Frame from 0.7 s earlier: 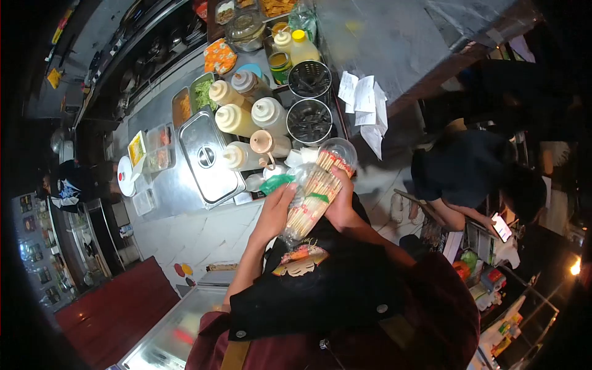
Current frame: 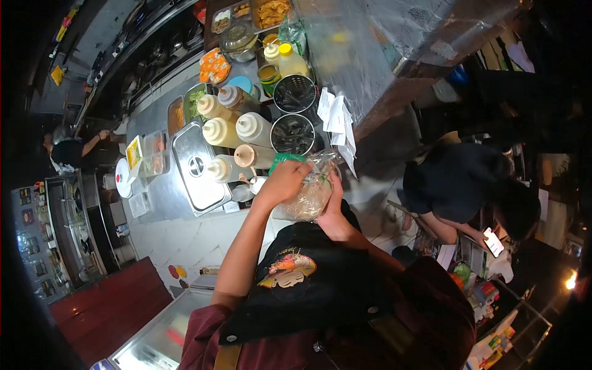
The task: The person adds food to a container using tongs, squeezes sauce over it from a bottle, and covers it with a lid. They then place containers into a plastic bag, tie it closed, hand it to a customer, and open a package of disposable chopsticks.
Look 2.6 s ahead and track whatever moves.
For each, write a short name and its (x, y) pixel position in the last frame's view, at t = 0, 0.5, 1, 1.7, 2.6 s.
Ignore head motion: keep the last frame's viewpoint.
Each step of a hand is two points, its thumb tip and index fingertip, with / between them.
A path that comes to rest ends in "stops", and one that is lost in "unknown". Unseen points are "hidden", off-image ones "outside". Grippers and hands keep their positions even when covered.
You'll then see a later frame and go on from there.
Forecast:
bundle of disposable wooden chopsticks: (313, 191) (313, 188) (318, 186) (307, 188) (292, 201)
clear and green plastic wrapper: (302, 185) (304, 191) (284, 203) (223, 263) (223, 279)
clear plastic cup: (325, 169) (319, 175) (323, 175) (311, 177) (286, 203)
left hand: (311, 166)/(304, 176) (305, 160)/(302, 167) (257, 193)/(266, 194) (209, 254)/(207, 244) (224, 276)/(223, 277)
right hand: (332, 172)/(317, 165) (337, 169)/(310, 166) (343, 173)/(316, 167) (342, 182)/(308, 185) (294, 245)/(293, 236)

